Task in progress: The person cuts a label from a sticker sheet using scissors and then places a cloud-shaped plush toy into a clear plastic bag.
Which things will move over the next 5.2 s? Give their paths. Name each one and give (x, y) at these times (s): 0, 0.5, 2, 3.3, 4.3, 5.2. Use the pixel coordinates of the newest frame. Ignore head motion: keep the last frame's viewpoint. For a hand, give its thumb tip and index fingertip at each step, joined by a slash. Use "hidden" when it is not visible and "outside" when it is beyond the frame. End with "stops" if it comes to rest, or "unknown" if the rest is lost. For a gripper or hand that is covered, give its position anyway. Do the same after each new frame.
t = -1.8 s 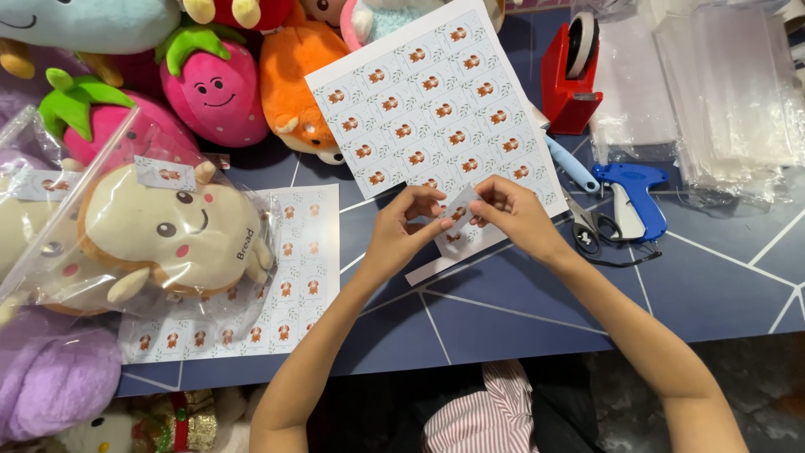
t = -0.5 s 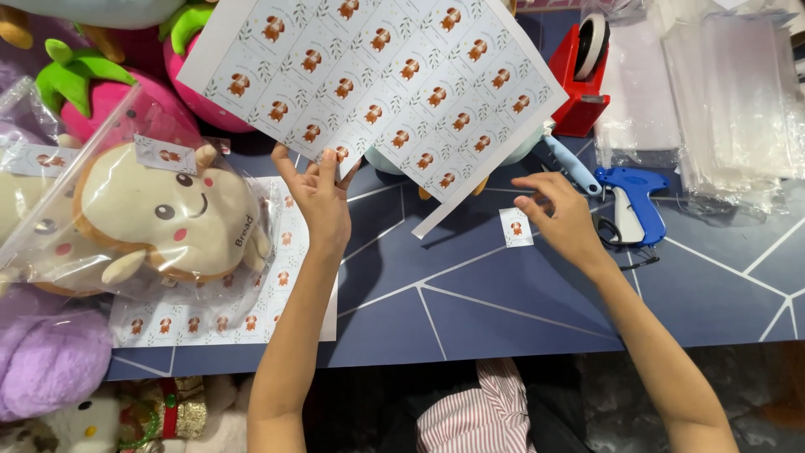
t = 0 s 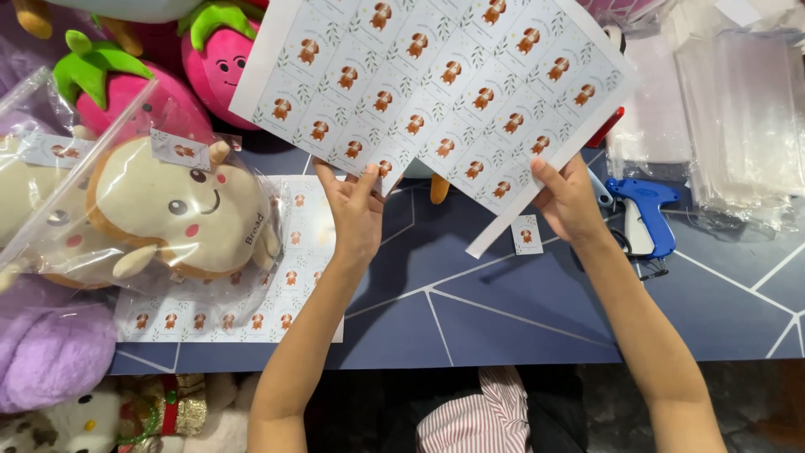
sticker sheet with a cut-out corner and loose margin strip: (434, 94) (524, 90) (357, 249) (301, 219) (308, 232) (307, 234)
bread plush in a clear zip bag: (176, 209) (176, 209) (138, 188) (170, 194) stops
left hand: (370, 160)/(320, 136) (364, 164)/(358, 145) (238, 195)/(236, 204) (271, 200)/(263, 200) (257, 196)/(255, 194) (260, 195)/(257, 192)
right hand: (534, 152)/(532, 128) (587, 149)/(599, 116) (436, 243)/(432, 225) (348, 226)/(351, 216) (363, 248)/(375, 258) (346, 251)/(342, 208)

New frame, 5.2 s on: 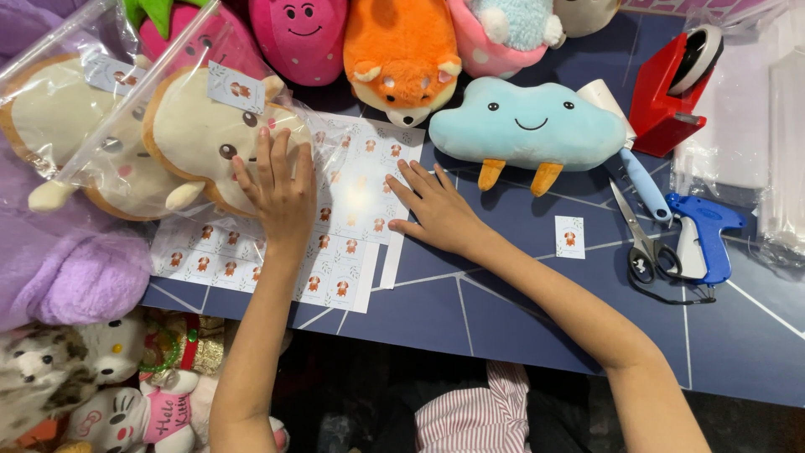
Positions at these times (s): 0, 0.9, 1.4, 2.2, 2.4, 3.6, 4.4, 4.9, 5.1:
sticker sheet with a cut-out corner and loose margin strip: (350, 201) (357, 196) (366, 183) stops
small cut-out dog label: (570, 237) (570, 237) (581, 239) (563, 228) (564, 223) (539, 200) (530, 187) (544, 193) (545, 193)
blue tagging gun: (706, 232) (706, 232) (706, 232) (706, 232) (703, 231) (681, 182) (554, 244) (551, 252) (551, 253)
bread plush in a clear zip bag: (226, 141) (240, 151) stops
left hand: (308, 154)/(306, 150) (411, 198)/(423, 188) (509, 227)/(525, 218) (552, 222)/(551, 217) (548, 217)/(547, 216) (524, 173)/(523, 186) (518, 178)/(515, 173) (525, 193)/(526, 179) (524, 193)/(525, 180)
right hand: (386, 225)/(387, 180) (528, 244)/(520, 228) (557, 236)/(592, 223) (635, 201)/(642, 200) (744, 228)/(746, 244) (666, 194)/(663, 173) (535, 227)/(537, 218) stops

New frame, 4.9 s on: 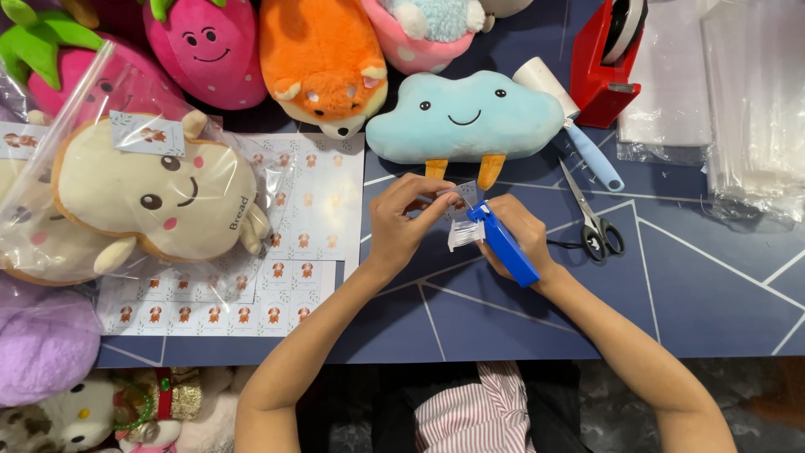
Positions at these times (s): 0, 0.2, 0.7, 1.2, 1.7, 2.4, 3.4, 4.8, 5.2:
blue tagging gun: (503, 243) (503, 244) (500, 246) (497, 248) (496, 247) (495, 248) (504, 241) (611, 140) (591, 151)
left hand: (455, 196)/(453, 181) (454, 195)/(452, 182) (454, 197)/(454, 189) (452, 194)/(453, 192) (449, 196)/(457, 197) (450, 198)/(461, 197) (467, 206)/(471, 200) (441, 167)/(388, 110) (412, 180)/(363, 100)
right hand: (470, 228)/(477, 216) (470, 230)/(476, 216) (471, 231)/(475, 218) (473, 230)/(476, 222) (474, 229)/(477, 224) (472, 230)/(475, 223) (471, 220)/(475, 218) (567, 144)/(581, 126) (551, 157)/(563, 141)

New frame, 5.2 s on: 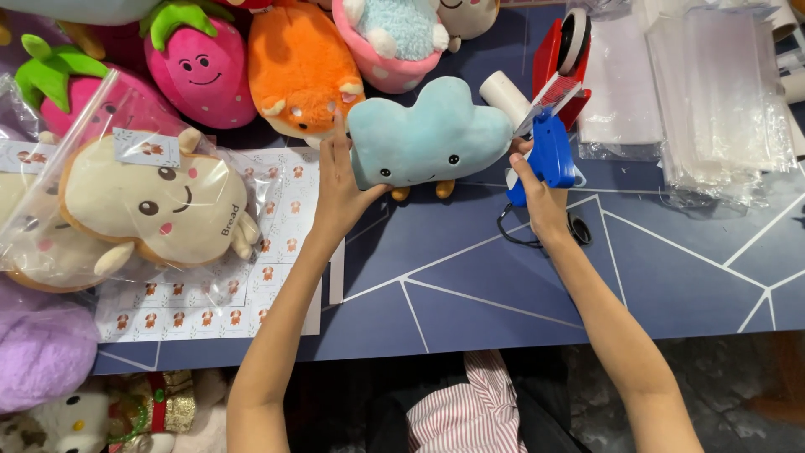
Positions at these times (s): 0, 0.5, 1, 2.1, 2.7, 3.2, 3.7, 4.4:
blue tagging gun: (548, 151) (546, 134) (525, 155) (515, 169) stops
light blue cloud plush: (430, 136) (434, 146) (431, 151) (416, 158) stops
left hand: (388, 184)/(337, 111) (391, 192)/(358, 128) (458, 122)/(456, 77) (458, 125)/(456, 114) stops
right hand: (510, 156)/(521, 142) (503, 143)/(528, 122) (494, 155)/(512, 132) (487, 165)/(506, 155) stops

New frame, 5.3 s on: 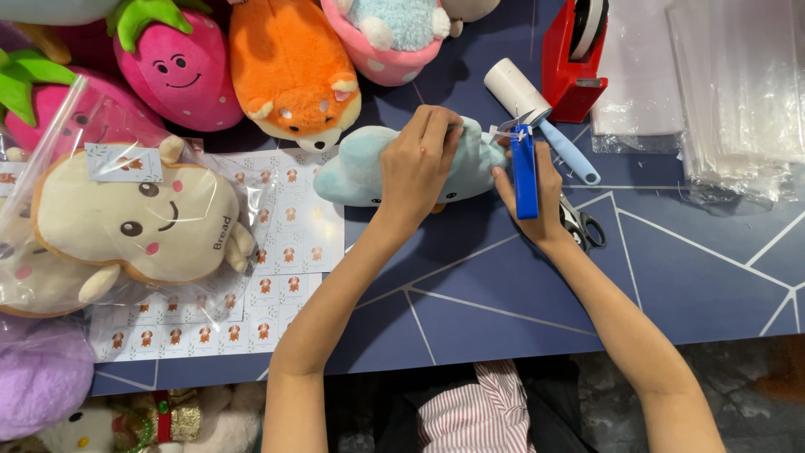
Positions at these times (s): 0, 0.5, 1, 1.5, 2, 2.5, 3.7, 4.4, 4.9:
small cut-out dog label: (516, 121) (512, 127) (508, 137) (500, 145) (492, 150) stops
blue tagging gun: (525, 174) (522, 179) (532, 187) (519, 200) (510, 197) (510, 195) (497, 199) (493, 197) (492, 193)
left hand: (457, 121)/(454, 124) (462, 136)/(462, 125) (475, 148)/(468, 130) (464, 128)/(456, 120) (467, 134)/(458, 125) (465, 133)/(460, 127) (461, 150)/(470, 147) (459, 160)/(473, 157) (459, 156)/(469, 147)
right hand: (492, 163)/(510, 149) (495, 167)/(513, 157) (516, 162)/(525, 160) (502, 175)/(508, 168) (491, 182)/(501, 168) (485, 181)/(498, 166) (486, 179)/(495, 177) (492, 172)/(498, 173) (492, 167)/(498, 167)

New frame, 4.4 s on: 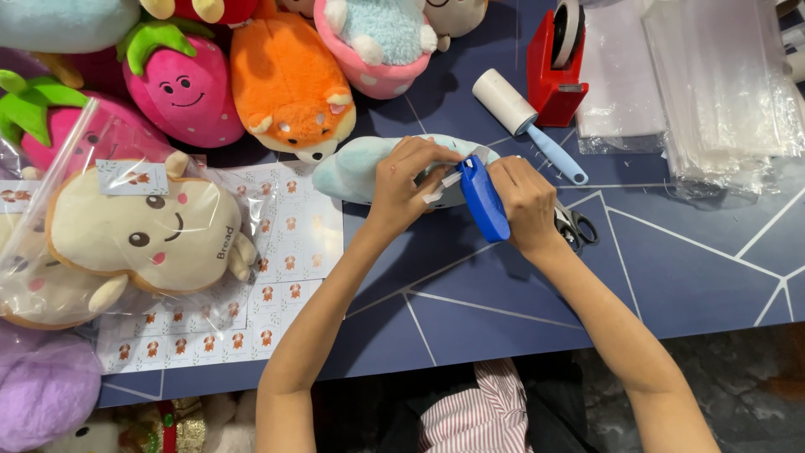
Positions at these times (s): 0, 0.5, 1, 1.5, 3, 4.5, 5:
left hand: (450, 164)/(462, 160) (449, 160)/(458, 151) (448, 156)/(458, 152) (445, 152)/(453, 149) (450, 155)/(460, 150) (450, 143)/(443, 136) (451, 140)/(445, 144)
right hand: (482, 174)/(489, 176) (482, 170)/(488, 171) (483, 169)/(489, 173) (479, 161)/(487, 161) (488, 159)/(497, 177) (485, 159)/(496, 171) (490, 168)/(496, 171)

